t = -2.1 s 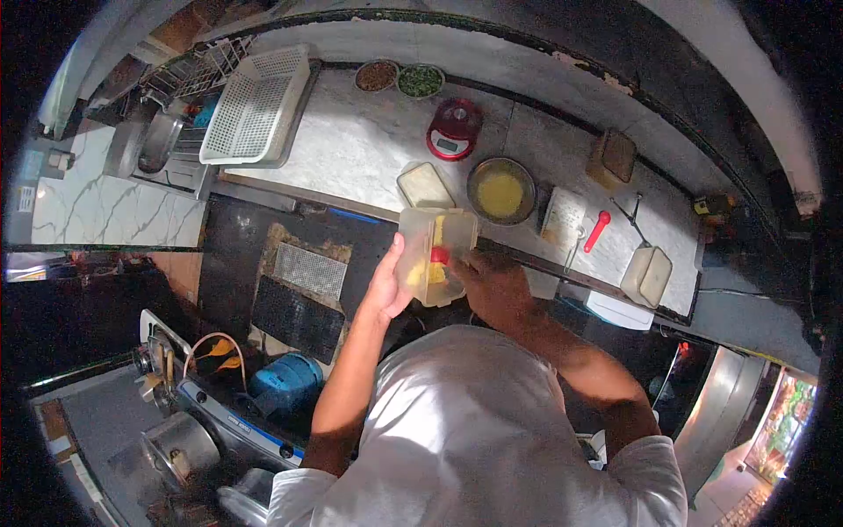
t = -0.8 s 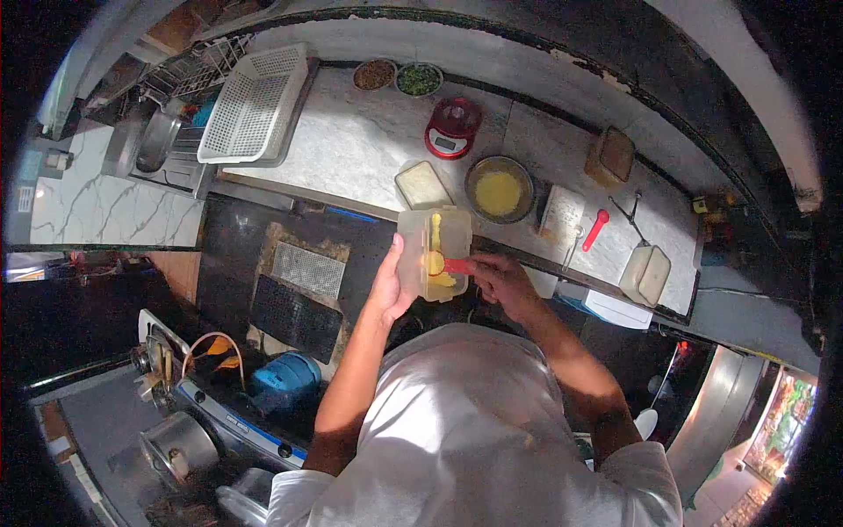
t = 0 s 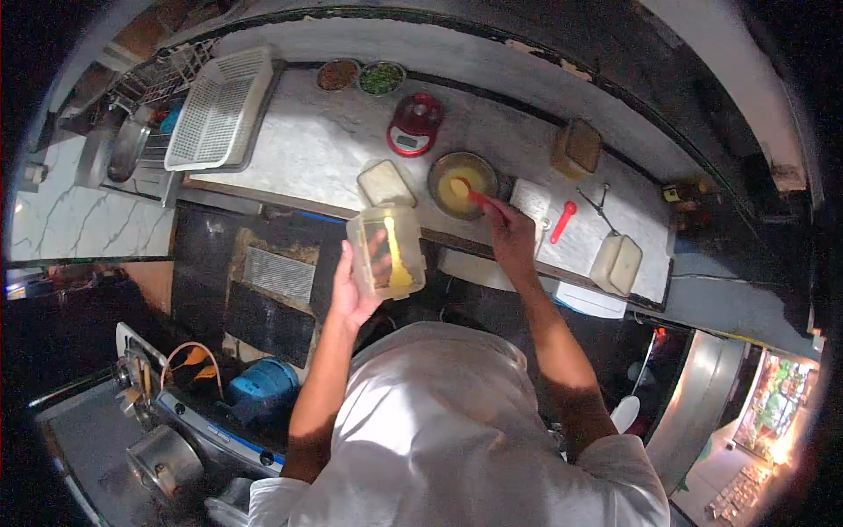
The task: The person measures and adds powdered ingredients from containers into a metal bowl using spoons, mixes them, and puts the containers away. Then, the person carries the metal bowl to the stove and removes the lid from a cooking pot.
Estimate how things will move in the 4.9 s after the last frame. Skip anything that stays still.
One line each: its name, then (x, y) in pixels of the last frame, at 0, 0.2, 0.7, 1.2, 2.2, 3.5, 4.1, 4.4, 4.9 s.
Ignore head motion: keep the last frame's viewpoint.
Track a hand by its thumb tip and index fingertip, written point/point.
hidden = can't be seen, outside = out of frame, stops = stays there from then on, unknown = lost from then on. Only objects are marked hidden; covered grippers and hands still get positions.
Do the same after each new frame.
small translucent plastic container: (386, 252) (388, 253) (380, 260) (380, 259) (381, 262) (412, 249) (398, 236) (417, 199) (473, 167)
large red measuring spoon: (473, 195) (478, 182) (581, 235) (575, 237) (574, 243) stops
single metal measuring spoon: (541, 233) (541, 233) (541, 233) (541, 233) (543, 235) (409, 276) (478, 202) (485, 168) (534, 193)
left hand: (341, 238)/(385, 230) (342, 239)/(387, 232) (335, 250)/(383, 241) (335, 248)/(381, 237) (336, 249)/(383, 240) (398, 220)/(408, 236) (354, 215)/(397, 218) (389, 181)/(410, 174) (484, 197)/(469, 130)
right hand: (483, 209)/(482, 192) (490, 195)/(488, 176) (581, 241)/(582, 242) (564, 248)/(585, 247) (539, 245)/(548, 244) (426, 269)/(422, 269) (496, 212)/(487, 207) (501, 188)/(498, 173) (548, 213)/(547, 196)

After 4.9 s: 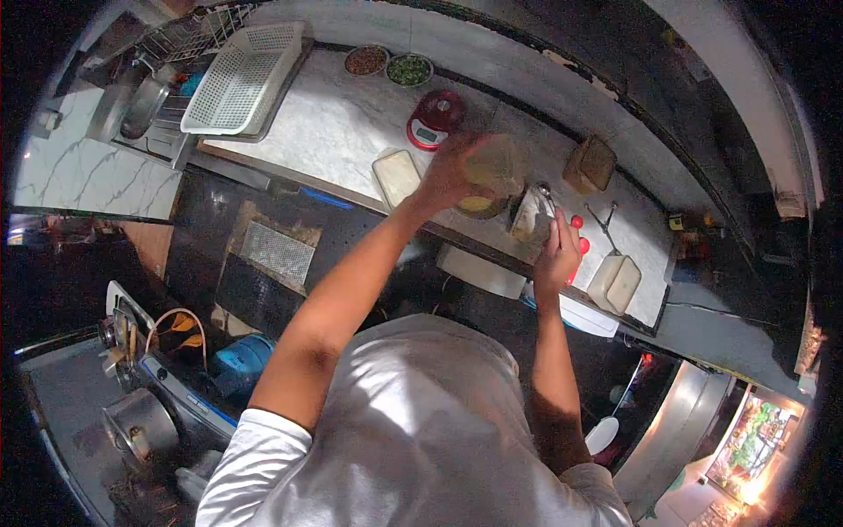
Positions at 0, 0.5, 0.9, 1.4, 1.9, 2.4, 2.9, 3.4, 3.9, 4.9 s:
small translucent plastic container: (491, 167) (425, 195) (337, 245) (307, 253) (393, 262) (386, 251) (409, 245) (416, 266) (398, 232) (549, 134)
small rectangular plastic lid: (398, 178) (398, 178) (398, 178) (365, 223) (387, 264) (404, 249) (433, 240) (442, 250) (418, 215) (553, 129)
single metal measuring spoon: (548, 200) (554, 240) (546, 239) stops
left hand: (498, 198)/(493, 131) (383, 176)/(423, 179) (292, 240)/(336, 225) (265, 258)/(302, 239) (349, 235)/(392, 236) (362, 243)/(382, 234) (388, 237)/(385, 216) (400, 258)/(398, 240) (359, 234)/(395, 215) (368, 288)/(359, 267)
right hand: (558, 222)/(559, 205) (565, 250)/(562, 243) (478, 239)/(486, 219) (401, 234)/(395, 220) (399, 223)/(399, 196) (379, 255)/(416, 190) (404, 250)/(445, 191) (417, 246)/(433, 203) (423, 249)/(449, 192) (527, 134)/(565, 112)

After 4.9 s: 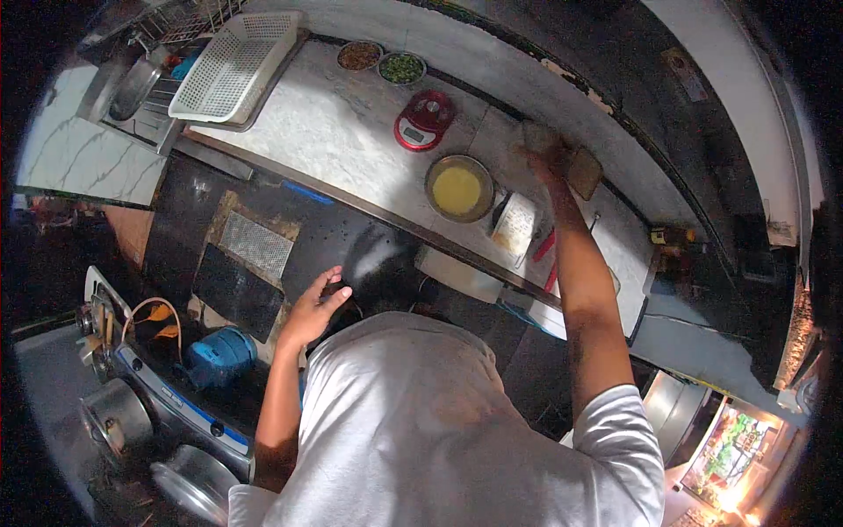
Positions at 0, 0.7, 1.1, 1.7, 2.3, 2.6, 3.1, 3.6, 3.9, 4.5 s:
tall translucent plastic container: hidden hidden hidden hidden hidden hidden (121, 14) (88, 104) (195, 164) (231, 230)
gray-rimmed plastic lid: hidden hidden hidden hidden hidden hidden hidden (84, 92) (217, 159) (266, 253)
left hand: (346, 287)/(338, 266) (344, 296)/(336, 274) (365, 281)/(358, 258) (350, 257)/(345, 233) (131, 35)/(119, 36) unknown
right hand: (516, 141)/(556, 121) (570, 165)/(588, 158) (460, 283)/(462, 280) (466, 284)/(468, 273) (450, 286)/(451, 274) (446, 316)/(447, 308) (424, 332)/(423, 325) (382, 277)/(383, 271) (240, 194)/(259, 165) (248, 238)/(244, 196)

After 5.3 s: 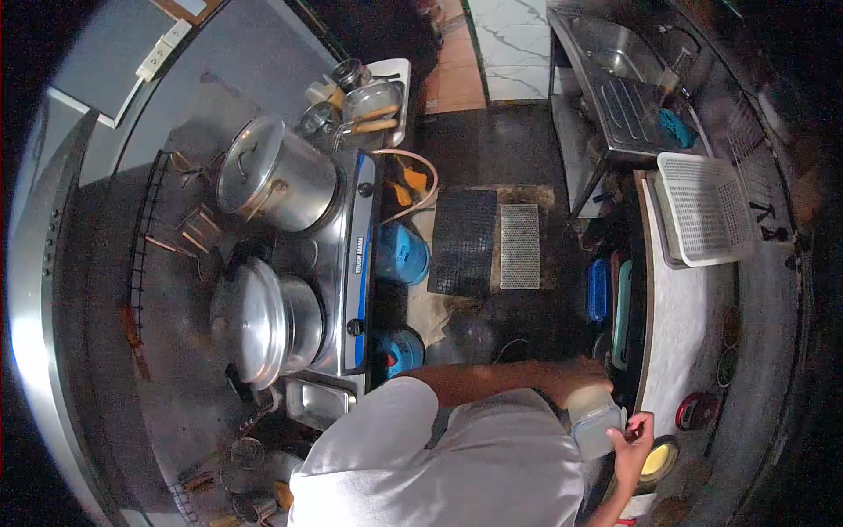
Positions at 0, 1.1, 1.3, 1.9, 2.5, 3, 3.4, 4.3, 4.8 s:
tall translucent plastic container: (593, 419) (619, 395) (622, 408) (631, 470) (621, 476) (618, 483) stops
gray-rimmed plastic lid: (599, 433) (664, 383) (668, 386) (664, 394) stops
left hand: (571, 407)/(607, 391) (602, 398)/(631, 357) (605, 406)/(634, 368) (616, 465)/(651, 447) (601, 474)/(642, 453) (599, 478)/(641, 461) (595, 480)/(635, 463) stops
right hand: (610, 436)/(631, 421) (661, 395)/(671, 388) (645, 398)/(662, 390) outside outside outside outside outside outside

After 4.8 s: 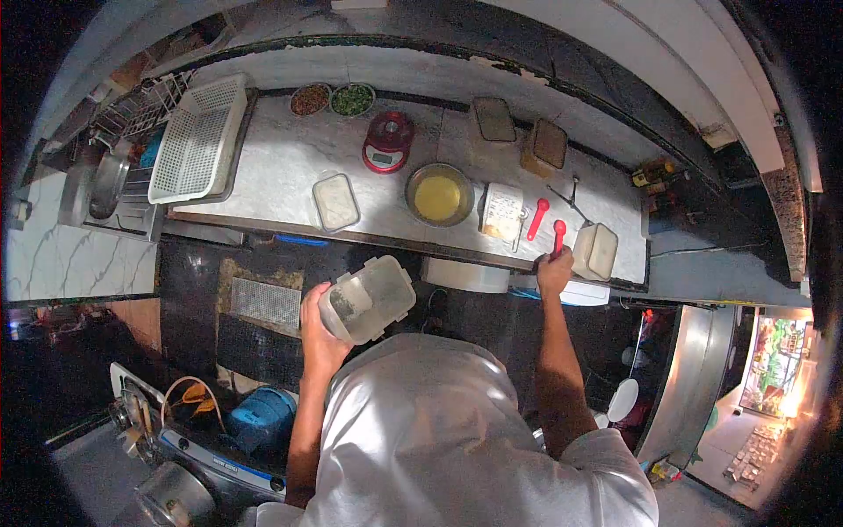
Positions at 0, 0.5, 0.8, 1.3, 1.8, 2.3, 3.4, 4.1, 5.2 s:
single metal measuring spoon: (520, 228) (520, 228) (522, 225) (391, 291) hidden hidden (405, 259) hidden (406, 299)
tall translucent plastic container: (367, 300) (371, 299) (367, 294) (377, 297) (393, 315) (399, 299) (352, 277) (377, 308) (378, 281)
left hand: (362, 326)/(327, 282) (366, 324)/(330, 278) (361, 320)/(325, 276) (360, 316)/(357, 254) (371, 328)/(385, 277) (381, 325)/(388, 266) (334, 310)/(320, 252) (354, 317)/(368, 264) (346, 311)/(361, 242)
right hand: (548, 251)/(563, 243) (524, 236)/(531, 235) (524, 236)/(530, 236) (421, 308)/(410, 292) (382, 324)/(371, 311) (415, 318)/(412, 312) (429, 267)/(413, 239) (388, 312)/(387, 302) (435, 284)/(420, 293)

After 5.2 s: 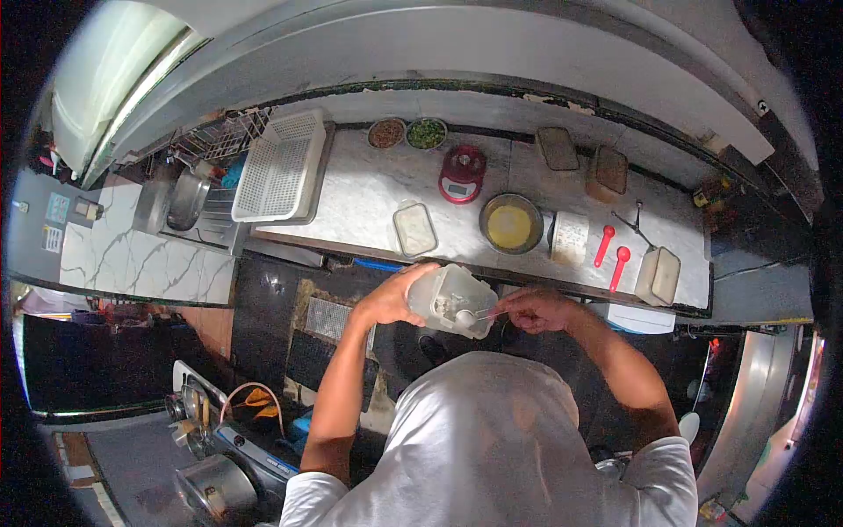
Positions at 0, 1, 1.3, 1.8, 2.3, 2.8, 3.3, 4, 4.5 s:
single metal measuring spoon: (477, 318) (527, 224) (537, 231) (592, 259) (589, 255) stops
tall translucent plastic container: (452, 300) (431, 292) (433, 292) (442, 297) stops
left hand: (421, 326)/(438, 265) (425, 328)/(405, 269) (428, 328)/(407, 271) (431, 330)/(413, 274) (430, 336)/(409, 280) (432, 338)/(412, 280) (431, 337)/(409, 280) (432, 342)/(400, 290) (435, 340)/(404, 285)
right hand: (504, 304)/(490, 312) (537, 255)/(538, 228) (554, 259)/(553, 246) (602, 270)/(594, 270) (589, 268)/(595, 271) (607, 262)/(608, 264) (616, 241)/(618, 245) (640, 217)/(649, 216) (629, 211)/(633, 217)

